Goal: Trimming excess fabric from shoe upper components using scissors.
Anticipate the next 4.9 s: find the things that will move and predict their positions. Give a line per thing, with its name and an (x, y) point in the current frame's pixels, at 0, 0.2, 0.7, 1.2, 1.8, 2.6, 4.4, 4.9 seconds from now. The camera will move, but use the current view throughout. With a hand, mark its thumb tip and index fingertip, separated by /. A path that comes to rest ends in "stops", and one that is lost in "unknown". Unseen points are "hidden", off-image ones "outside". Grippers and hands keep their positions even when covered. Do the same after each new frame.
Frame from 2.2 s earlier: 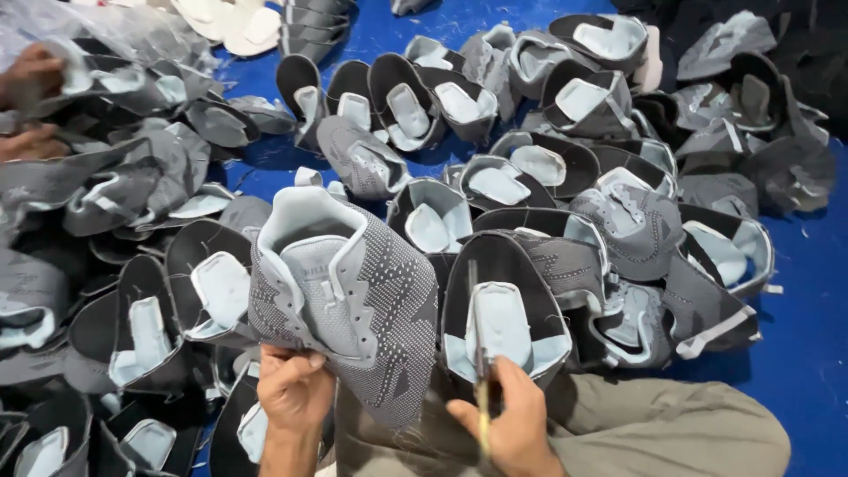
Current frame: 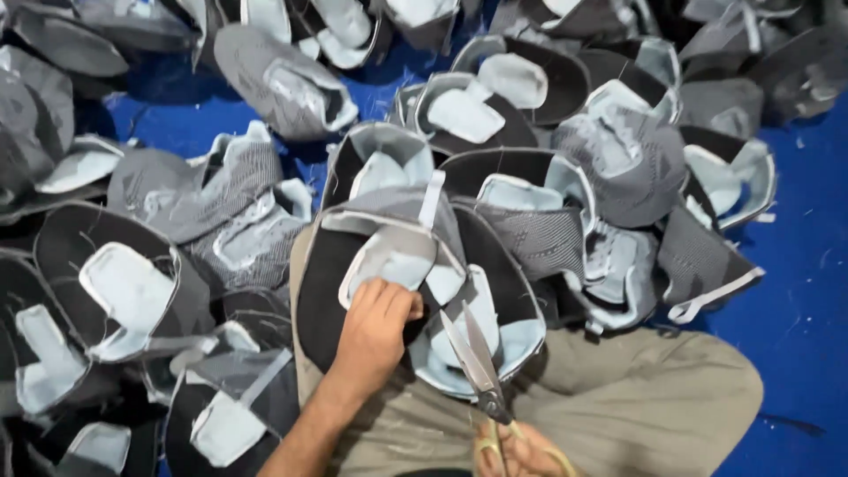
scissors with brass handles: hidden (478, 406) (483, 385) (466, 391) (475, 392) (504, 379) hidden hidden
gray knit shoe upper with pale blue tongue: (384, 265) (376, 271) (380, 266) (370, 278) (368, 279) (381, 289) (418, 189) (313, 106)
gray knit shoe upper with pale blue tongue: (490, 311) (490, 311) (490, 311) (490, 311) (490, 311) (490, 311) (490, 311) (502, 331)
left hand: (414, 314)/(413, 309) (408, 313)/(405, 311) (346, 278)/(335, 271) (323, 347)/(341, 338) (323, 336)/(329, 328) (315, 295)/(310, 283) (375, 228)/(367, 203) (273, 191)/(235, 166)

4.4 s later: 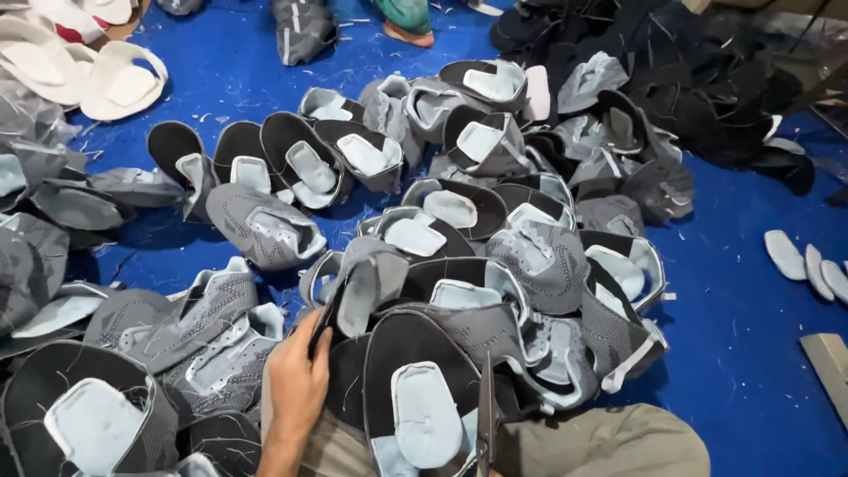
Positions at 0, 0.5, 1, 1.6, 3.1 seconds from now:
scissors with brass handles: hidden hidden hidden (408, 396) (467, 315)
gray knit shoe upper with pale blue tongue: (360, 291) (271, 234) (305, 237) (373, 251) (326, 407)
gray shoe upper with black lining: (347, 378) hidden hidden (429, 346) (418, 308)
left hand: (325, 330)/(316, 309) (235, 302)/(203, 285) (308, 339)/(260, 313) (330, 373)/(305, 360) (275, 449)/(253, 425)

